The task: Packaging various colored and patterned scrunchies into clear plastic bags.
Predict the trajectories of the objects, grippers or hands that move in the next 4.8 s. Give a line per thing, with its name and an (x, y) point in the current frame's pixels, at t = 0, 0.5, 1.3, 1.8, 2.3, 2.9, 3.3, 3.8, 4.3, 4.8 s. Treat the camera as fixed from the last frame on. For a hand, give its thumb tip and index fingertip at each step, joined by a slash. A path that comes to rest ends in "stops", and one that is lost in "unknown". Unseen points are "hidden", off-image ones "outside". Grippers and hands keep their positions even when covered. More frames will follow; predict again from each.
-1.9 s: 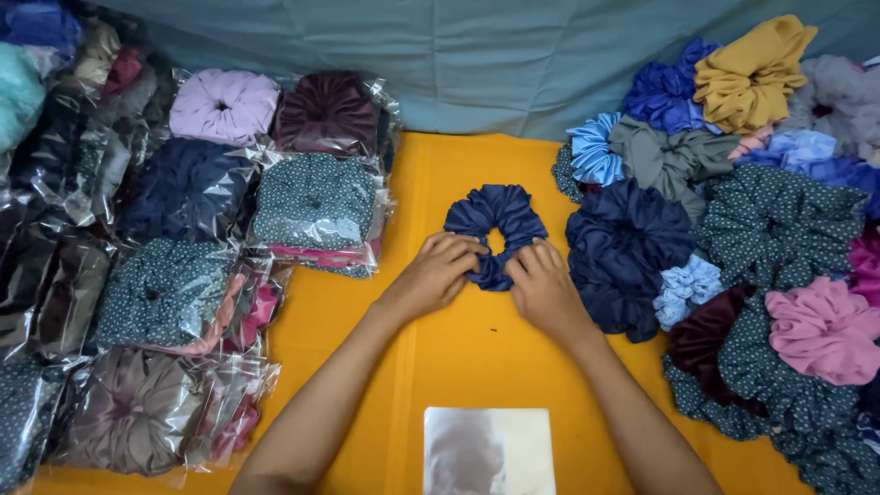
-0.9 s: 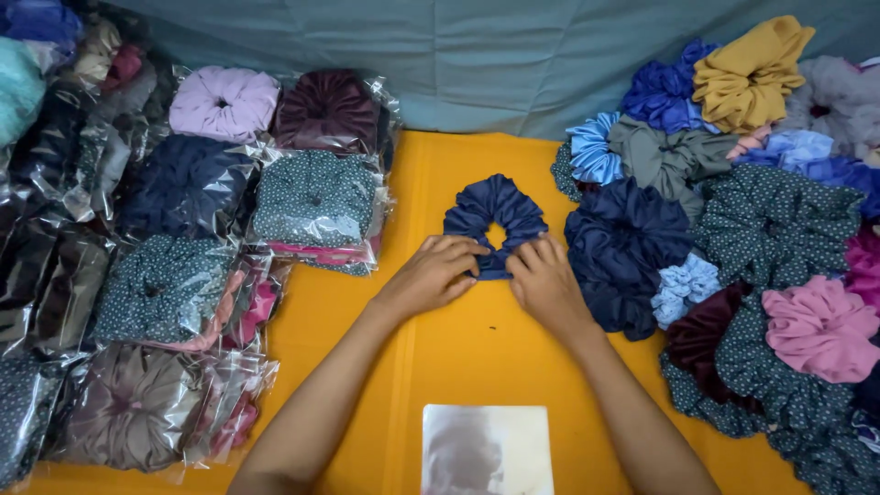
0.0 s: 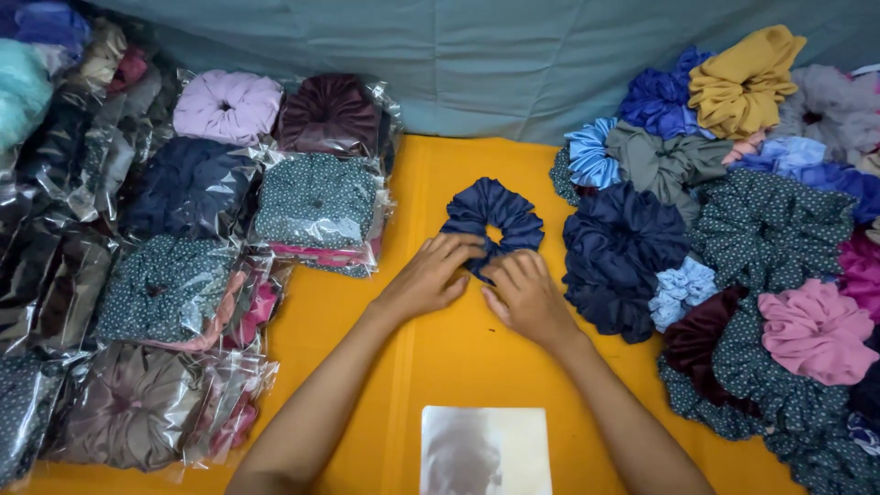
left hand: (468, 281)/(483, 259) (469, 265)/(464, 261) (472, 279)/(481, 266) (473, 272)/(466, 268) (476, 284)/(474, 267) (465, 280)/(479, 255) (472, 270)/(468, 266) (462, 269)/(468, 262) (479, 292)/(477, 266) (475, 270)/(474, 267)
right hand: (484, 288)/(486, 276) (522, 272)/(521, 271) (509, 277)/(510, 270) (513, 278)/(513, 275) (501, 283)/(499, 272) (498, 284)/(494, 272) (500, 285)/(509, 271) (522, 275)/(522, 272) (506, 279)/(502, 269) (511, 283)/(516, 277)

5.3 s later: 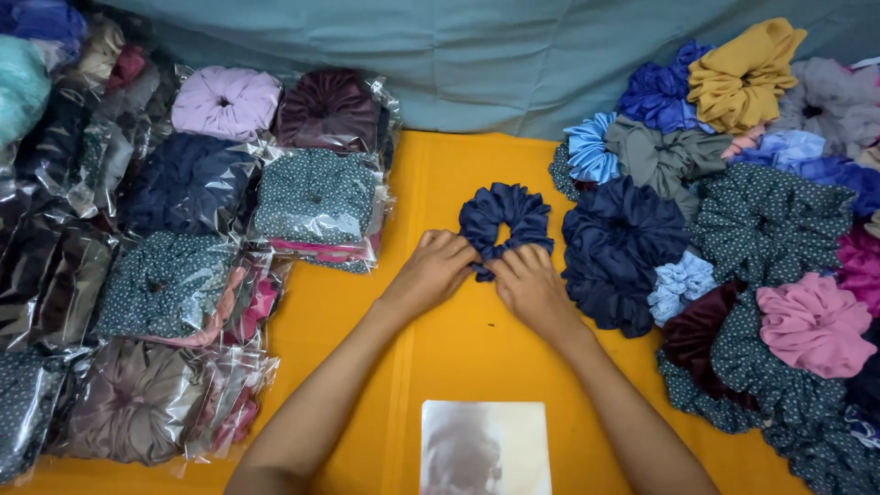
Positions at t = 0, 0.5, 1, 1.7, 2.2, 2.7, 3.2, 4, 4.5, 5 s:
navy blue scrunchie: (505, 230) (498, 232) (496, 229) (493, 226) (490, 227) stops
left hand: (471, 266)/(477, 261) (481, 283)/(478, 270) (460, 274)/(470, 265) (464, 279)/(471, 265) (461, 273)/(474, 273) (461, 266)/(470, 259) (470, 268)/(474, 263) (468, 407)/(476, 400) (469, 392)/(475, 396) (471, 405)/(478, 401)
right hand: (496, 278)/(491, 268) (485, 288)/(497, 271) (519, 271)/(518, 268) (516, 275)/(512, 268) (514, 268)/(511, 264) (501, 271)/(498, 264) (514, 289)/(511, 276) (517, 404)/(514, 406) (522, 397)/(516, 392) (492, 255)/(484, 239)

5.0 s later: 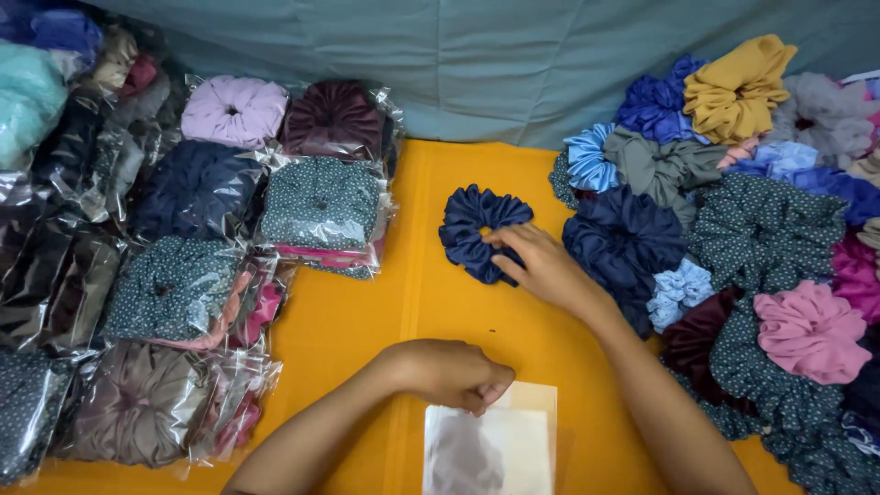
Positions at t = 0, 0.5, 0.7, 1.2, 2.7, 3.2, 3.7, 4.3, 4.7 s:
navy blue scrunchie: (487, 234) (488, 231) (486, 231) (487, 233) (587, 276) (515, 297) (516, 338) (511, 340) (505, 334)
clear plastic bag: (495, 439) (497, 429) (498, 405) (482, 331) (492, 260) (489, 259) (488, 258) (493, 254) (499, 251)
left hand: (473, 407)/(480, 404) (473, 386)/(474, 384) (470, 343)/(479, 345) (461, 274)/(468, 270) (487, 300)/(492, 286) (474, 295)/(473, 295) (479, 290)/(482, 286) (479, 294)/(498, 283) (481, 295)/(506, 277)
right hand: (494, 260)/(486, 245) (469, 312)/(460, 255) (471, 358)/(464, 304) (492, 290)/(482, 244) (612, 274)/(597, 234) (524, 295)/(499, 268) (517, 329)/(505, 306) (508, 325)/(501, 304) (504, 317)/(495, 299)

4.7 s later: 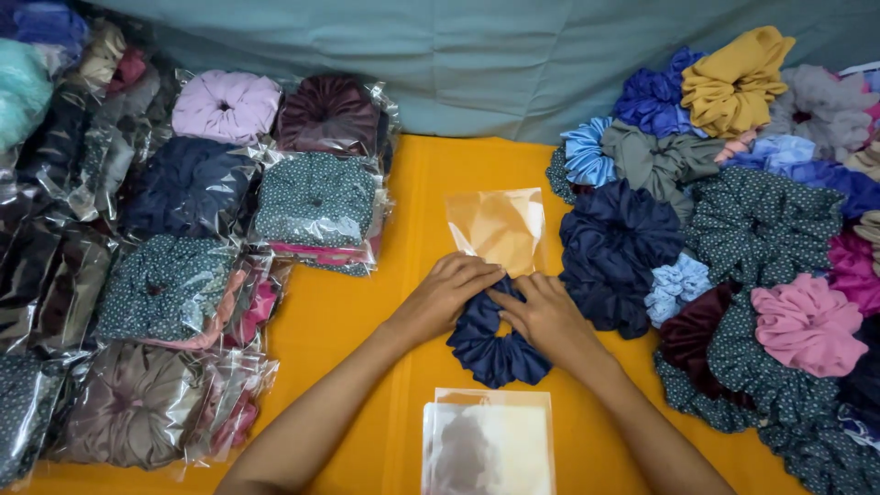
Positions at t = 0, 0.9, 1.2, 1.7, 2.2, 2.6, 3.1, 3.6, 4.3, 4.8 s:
navy blue scrunchie: (502, 331) (506, 290) (504, 285) (512, 274) (513, 260) (508, 256) (504, 261) (497, 252) stops
clear plastic bag: (495, 247) (494, 231) (498, 232) (492, 226) (485, 227) (483, 223) (487, 225) (489, 233) (492, 236) (495, 240)
left hand: (478, 292)/(503, 274) (457, 266)/(477, 247) (464, 270)/(463, 267) (462, 267)/(460, 263) (465, 269)/(462, 264) (472, 279)/(462, 255) (466, 269)/(455, 251) (459, 267)/(453, 247) (468, 274)/(459, 242) (466, 269)/(468, 237)
right hand: (500, 314)/(492, 296) (511, 273)/(516, 248) (512, 267)/(516, 242) (490, 300)/(482, 285) (480, 287)/(476, 264) (495, 282)/(476, 264) (527, 262)/(529, 226) (525, 256)/(536, 237) (528, 251)/(538, 243) (506, 284)/(495, 274)

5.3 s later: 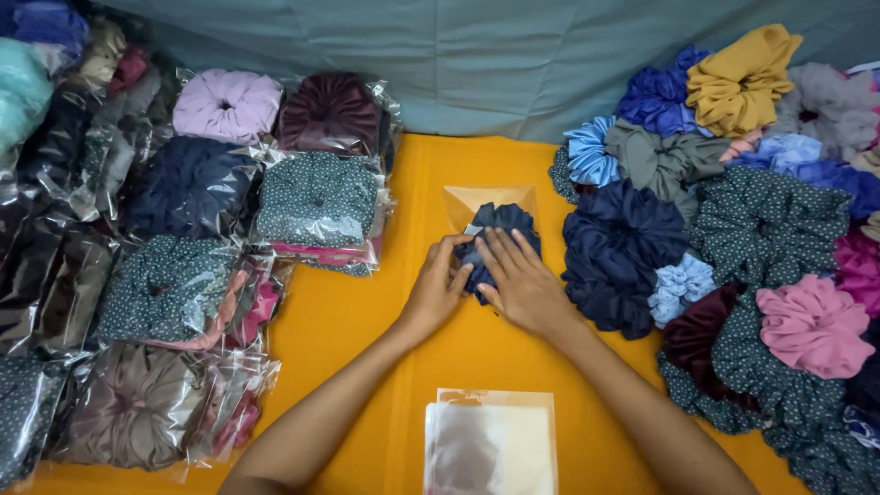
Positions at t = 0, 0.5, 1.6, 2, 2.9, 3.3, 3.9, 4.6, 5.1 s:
navy blue scrunchie: (498, 250) (498, 236) (493, 226) (492, 225) (491, 225) stops
left hand: (466, 266)/(468, 238) (469, 278)/(473, 237) (465, 280)/(471, 238) (472, 286)/(468, 246) (523, 210)/(526, 192) (520, 236)/(527, 205) (504, 306)/(508, 285) (503, 334)/(499, 298) (501, 334)/(496, 299)
right hand: (474, 285)/(476, 242) (473, 260)/(474, 218) (470, 240)/(468, 194) (468, 239)/(463, 201) (473, 265)/(478, 238) (481, 282)/(490, 254) (490, 288)/(490, 248) (469, 266)/(465, 229) (469, 261)/(464, 222)

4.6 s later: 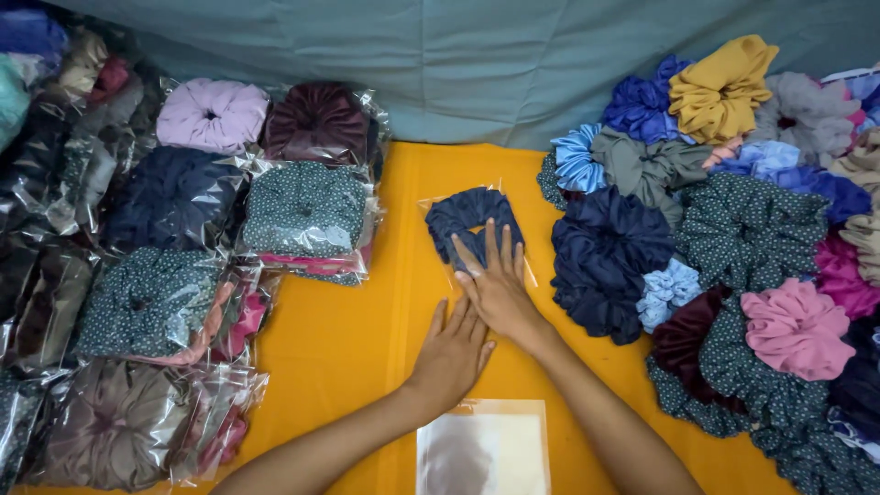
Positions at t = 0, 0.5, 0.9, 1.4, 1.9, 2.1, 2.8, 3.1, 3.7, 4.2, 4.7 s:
navy blue scrunchie: (474, 231) (475, 230) (473, 228) (493, 241) stops
clear plastic bag: (478, 241) (479, 240) (480, 239) (493, 254) (494, 263) stops
left hand: (494, 342)/(489, 305) (492, 341)/(487, 306) (492, 343)/(487, 306) (507, 258)/(521, 245) (523, 253)/(537, 236) (520, 243)/(532, 236) (520, 270)/(541, 245) (520, 278)/(541, 257) stops
right hand: (459, 274)/(454, 236) (459, 269)/(454, 230) (456, 268)/(448, 231) (460, 293)/(462, 260) (455, 294)/(463, 269) (461, 300)/(464, 272) (454, 320)/(472, 284) (448, 327)/(477, 289) (539, 300)/(538, 292) (547, 301)/(545, 278) (548, 313)/(534, 307)

